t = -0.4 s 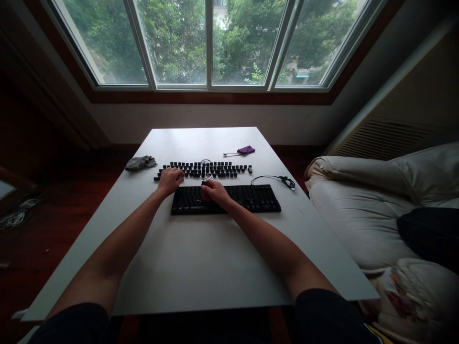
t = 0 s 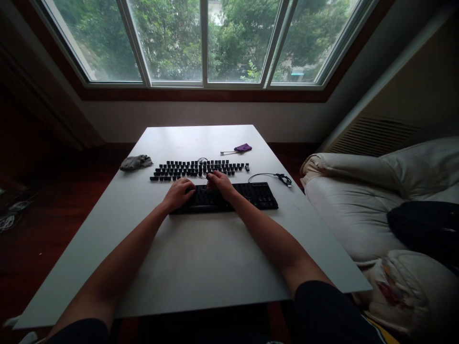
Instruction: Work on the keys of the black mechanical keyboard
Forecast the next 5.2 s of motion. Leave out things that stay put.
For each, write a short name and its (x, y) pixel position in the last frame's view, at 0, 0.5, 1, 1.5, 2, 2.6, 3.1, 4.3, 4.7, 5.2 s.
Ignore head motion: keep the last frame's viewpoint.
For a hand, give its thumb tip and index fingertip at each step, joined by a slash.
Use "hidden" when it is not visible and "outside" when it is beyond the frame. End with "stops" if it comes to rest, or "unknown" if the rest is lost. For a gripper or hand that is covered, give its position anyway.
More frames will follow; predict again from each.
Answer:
wire keycap puller: (209, 178) (212, 180) (206, 182) (202, 185) (200, 192) (200, 191) (204, 181) (199, 186) (203, 184) (205, 184)
left hand: (195, 190)/(196, 189) (205, 212)/(208, 200) (199, 209)/(201, 200) (199, 210)/(197, 201) (199, 210)/(197, 201) (199, 207)/(198, 202) (200, 208)/(197, 201) (200, 197)/(197, 194) (200, 197)/(199, 191) (200, 196)/(202, 190)
right hand: (208, 174)/(211, 179) (211, 174)/(213, 177) (204, 181)/(207, 183) (200, 185)/(203, 187) (202, 200)/(201, 198) (201, 197)/(199, 196) (204, 181)/(204, 182) (198, 185)/(199, 186) (203, 180)/(205, 184) (205, 178)/(207, 183)

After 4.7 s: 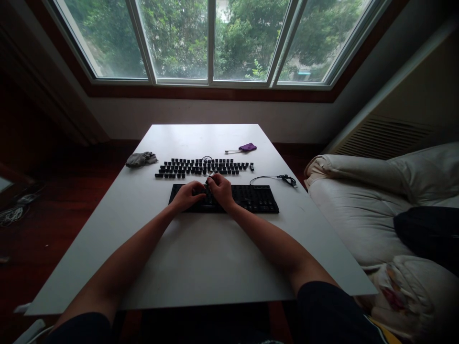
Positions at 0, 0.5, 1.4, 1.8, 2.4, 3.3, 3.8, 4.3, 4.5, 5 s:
wire keycap puller: (209, 183) (210, 183) (212, 180) (211, 181) (211, 181) (210, 181) (211, 184) (211, 193) (211, 190) (215, 185)
black keycap: (206, 193) (207, 192) (199, 184) (188, 173) (188, 175) (184, 175) stops
left hand: (206, 195)/(204, 189) (205, 195)/(207, 188) (200, 188)/(203, 184) (188, 175)/(189, 172) (189, 176)/(190, 173) (195, 187)/(197, 186) (200, 197)/(203, 194) (199, 197)/(202, 195) (204, 200)/(208, 197) (207, 200)/(208, 195)
right hand: (209, 178)/(210, 183) (210, 176)/(212, 182) (210, 177)/(212, 182) (209, 179)/(211, 183) (209, 180)/(211, 184) (211, 179)/(211, 180) (211, 187)/(210, 187) (211, 199)/(209, 197) (211, 193)/(211, 191) (214, 188)/(216, 186)

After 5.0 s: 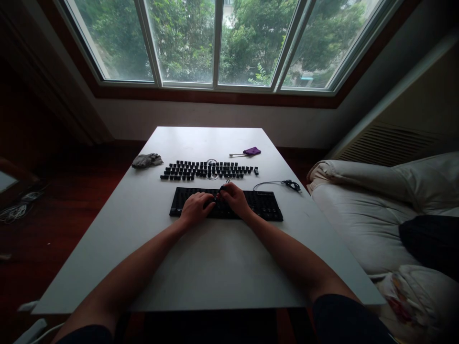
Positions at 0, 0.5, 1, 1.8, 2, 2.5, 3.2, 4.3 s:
black keycap: hidden hidden (216, 198) (215, 199) (215, 200) (216, 199) (197, 181) (196, 179)
left hand: (214, 204)/(214, 199) (213, 205)/(214, 200) (212, 204)/(215, 196) (213, 203)/(214, 200) (211, 202)/(212, 199) (213, 203)/(216, 199) (197, 183)/(198, 179) (197, 180)/(197, 178)

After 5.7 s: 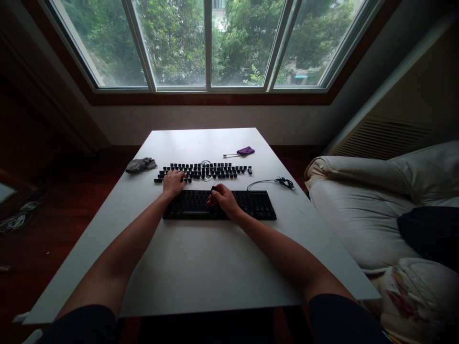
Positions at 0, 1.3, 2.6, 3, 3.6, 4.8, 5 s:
left hand: (185, 181)/(186, 178) (200, 198)/(202, 195) (202, 204)/(203, 200) (205, 204)/(206, 200) (207, 200)/(209, 194) (208, 203)/(211, 199) (208, 203)/(211, 199)

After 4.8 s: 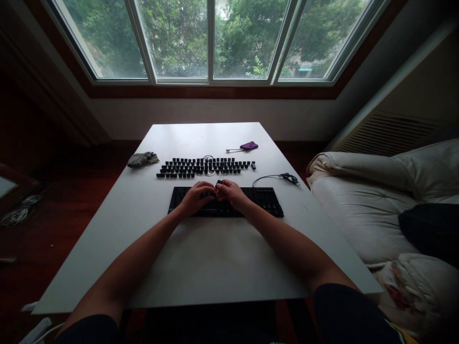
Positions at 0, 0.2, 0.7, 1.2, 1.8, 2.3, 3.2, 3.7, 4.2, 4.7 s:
black keycap: (215, 193) (215, 194) (213, 193) (207, 188) (198, 173) stops
left hand: (213, 198)/(216, 193) (214, 198)/(216, 194) (212, 195)/(215, 191) (207, 190)/(210, 186) (199, 175)/(200, 172) (199, 176)/(200, 174) (194, 176)/(199, 173) (191, 176)/(196, 173) (187, 174)/(193, 171) (188, 174)/(193, 173)

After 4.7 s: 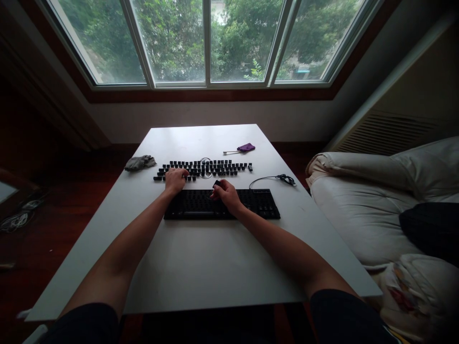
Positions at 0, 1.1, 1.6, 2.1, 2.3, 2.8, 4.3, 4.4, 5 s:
black mechanical keyboard: (222, 204) (222, 204) (222, 204) (217, 200) (214, 199) stops
left hand: (184, 177)/(189, 176) (183, 179)/(190, 175) (209, 203)/(210, 191) (206, 216)/(213, 192) (204, 214)/(211, 191) (202, 211)/(209, 189) (206, 207)/(209, 188) (206, 207)/(209, 189) (207, 195)/(208, 191)

